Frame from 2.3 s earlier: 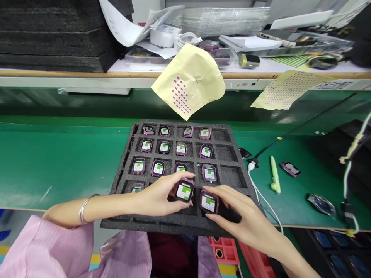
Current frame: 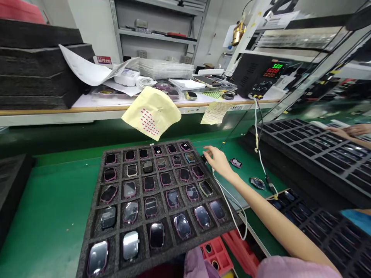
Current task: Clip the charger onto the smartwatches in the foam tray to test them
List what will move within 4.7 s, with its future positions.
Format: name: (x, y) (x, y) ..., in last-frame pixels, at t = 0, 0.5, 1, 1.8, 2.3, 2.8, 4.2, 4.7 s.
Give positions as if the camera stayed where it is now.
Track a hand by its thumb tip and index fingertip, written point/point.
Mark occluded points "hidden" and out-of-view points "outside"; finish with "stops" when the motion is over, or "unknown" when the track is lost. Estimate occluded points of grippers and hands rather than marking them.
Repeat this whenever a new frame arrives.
black clip charger with white cable: (205, 158) (230, 153) (191, 158) (113, 167) (114, 168) (111, 175) (109, 174) (122, 170)
large black foam tray of watches: (155, 197) (161, 194) (169, 186) stops
purple smartwatch: (111, 158) (111, 158) (114, 159) (119, 161) (119, 160) (123, 175) (123, 178) (122, 159)
right hand: (201, 153)/(200, 151) (227, 152)/(229, 148) unknown

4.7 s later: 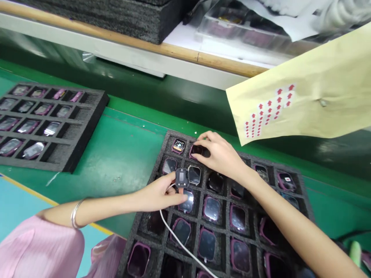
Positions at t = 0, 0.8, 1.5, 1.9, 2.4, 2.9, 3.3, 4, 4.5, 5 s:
black clip charger with white cable: (182, 178) (180, 183) (180, 188) (187, 188) (204, 183) (200, 189) (196, 191) (196, 192) (197, 192) (200, 188)
purple smartwatch: (198, 151) (188, 182) (188, 188) (201, 167) (199, 155) stops
purple smartwatch: (215, 159) (215, 159) (215, 159) (216, 159) (217, 160) (209, 190) (203, 194) (202, 193) (202, 193) (211, 187)
left hand: (189, 199)/(186, 190) (196, 192)/(194, 186) (195, 193)/(189, 193) (199, 212)/(194, 193) (213, 203)/(208, 193) (218, 212)/(209, 196) (212, 198)/(203, 199) (211, 199)/(202, 200) (211, 200)/(201, 200) (215, 208)/(207, 196)
right hand: (191, 154)/(190, 145) (190, 189)/(184, 173) (185, 196)/(185, 177) (195, 176)/(196, 157) (214, 165)/(213, 153) (210, 202)/(205, 180) (203, 198)/(202, 180) (200, 202)/(201, 180) (200, 202)/(202, 180) (211, 193)/(213, 171)

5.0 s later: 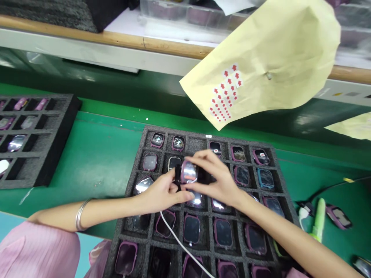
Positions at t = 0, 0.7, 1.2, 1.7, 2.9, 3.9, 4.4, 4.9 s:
black clip charger with white cable: (179, 175) (200, 183) (196, 179) (187, 184) (186, 190) (203, 180) (192, 184) (192, 185)
purple smartwatch: (189, 172) (194, 149) stops
purple smartwatch with sticker: (215, 148) (218, 154) (220, 184) (194, 185) (194, 192) (217, 154) stops
purple smartwatch: (238, 153) (238, 153) (238, 153) (238, 153) (238, 153) (239, 156) (200, 184) (200, 186)
left hand: (192, 191)/(187, 181) (205, 200)/(206, 188) (206, 208)/(200, 190) (202, 190)/(195, 190) (197, 200)/(195, 196) (213, 202)/(208, 190) (208, 190)/(204, 186) (209, 190)/(202, 190)
right hand: (187, 178)/(186, 156) (212, 162)/(212, 148) (211, 189)/(213, 166) (192, 192)/(189, 171) (190, 200)/(192, 177) (233, 164)/(234, 151) (200, 189)/(199, 173) (200, 191)/(199, 175)

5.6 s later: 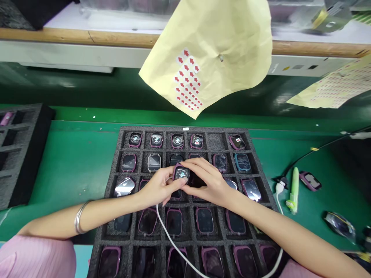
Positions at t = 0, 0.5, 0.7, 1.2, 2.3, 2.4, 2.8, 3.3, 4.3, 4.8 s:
black clip charger with white cable: (176, 175) (176, 175) (179, 175) (178, 176) (190, 175) (193, 174) (182, 175) (182, 180) (178, 188) (178, 181)
purple smartwatch: (182, 175) (183, 174) (185, 174) (185, 174) (217, 142) stops
purple smartwatch: (237, 142) (237, 142) (237, 142) (237, 142) (239, 148) (215, 169) (189, 174) (188, 180) (185, 188) (184, 180)
left hand: (189, 177)/(188, 175) (189, 178)/(188, 175) (191, 180)/(191, 177) (192, 181)/(191, 178) (199, 196)/(198, 184) (199, 200)/(200, 183) (198, 182)/(194, 179) (196, 184)/(191, 183) (190, 193)/(184, 192) (189, 187)/(187, 184)
right hand: (182, 181)/(179, 164) (183, 182)/(181, 164) (184, 183)/(183, 166) (185, 183)/(184, 166) (227, 160)/(228, 141) (209, 177)/(211, 155) (186, 182)/(183, 165) (187, 190)/(184, 169) (182, 195)/(181, 174) (192, 184)/(182, 170)

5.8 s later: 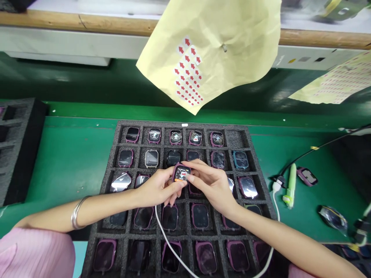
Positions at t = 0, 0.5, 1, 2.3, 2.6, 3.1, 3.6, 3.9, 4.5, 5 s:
black clip charger with white cable: (176, 175) (176, 175) (176, 178) (174, 181) (173, 180) (174, 184) (174, 183) (173, 183) stops
purple smartwatch: (182, 174) (182, 174) (181, 176) (178, 177) (178, 178) (179, 181) (178, 180) (178, 182) stops
left hand: (186, 182)/(186, 179) (187, 182)/(183, 182) (186, 186)/(186, 180) (180, 188)/(175, 189) (182, 188)/(176, 190) (183, 191)/(176, 193) (179, 190)/(172, 193) stops
right hand: (187, 176)/(182, 163) (187, 176)/(183, 162) (187, 178)/(182, 165) (187, 184)/(186, 188) (185, 178)/(191, 184) (188, 183)/(190, 183) (185, 185)/(190, 190) (188, 181)/(190, 191) (186, 184)/(192, 190) (198, 173)/(199, 185)

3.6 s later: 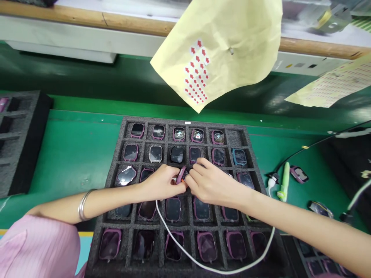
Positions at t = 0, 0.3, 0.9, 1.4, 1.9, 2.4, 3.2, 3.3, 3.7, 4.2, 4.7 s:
black clip charger with white cable: (178, 177) (178, 177) (179, 178) (178, 180) (181, 176) (182, 176) (183, 176) (183, 175) (184, 175) stops
purple smartwatch: (182, 175) (182, 176) (183, 177) (183, 177) (188, 174) (188, 175) (190, 175) (189, 174) (191, 174) stops
left hand: (183, 184)/(176, 187) (185, 184)/(176, 187) (185, 185)/(177, 188) (185, 185)/(176, 188) (192, 182)/(187, 182) (193, 182)/(187, 184) (194, 184)/(188, 185) (194, 183)/(188, 183) (198, 186)/(192, 185) (198, 186)/(190, 186) (200, 186)/(193, 185)
right hand: (189, 178)/(194, 183) (191, 175)/(193, 185) (190, 178)/(195, 184) (201, 168)/(202, 179) (220, 172)/(216, 179) (225, 164)/(225, 171) (214, 98)/(218, 97) (211, 101)/(216, 97) (220, 101)/(222, 101) (218, 99)/(218, 102) (219, 99)/(220, 99)

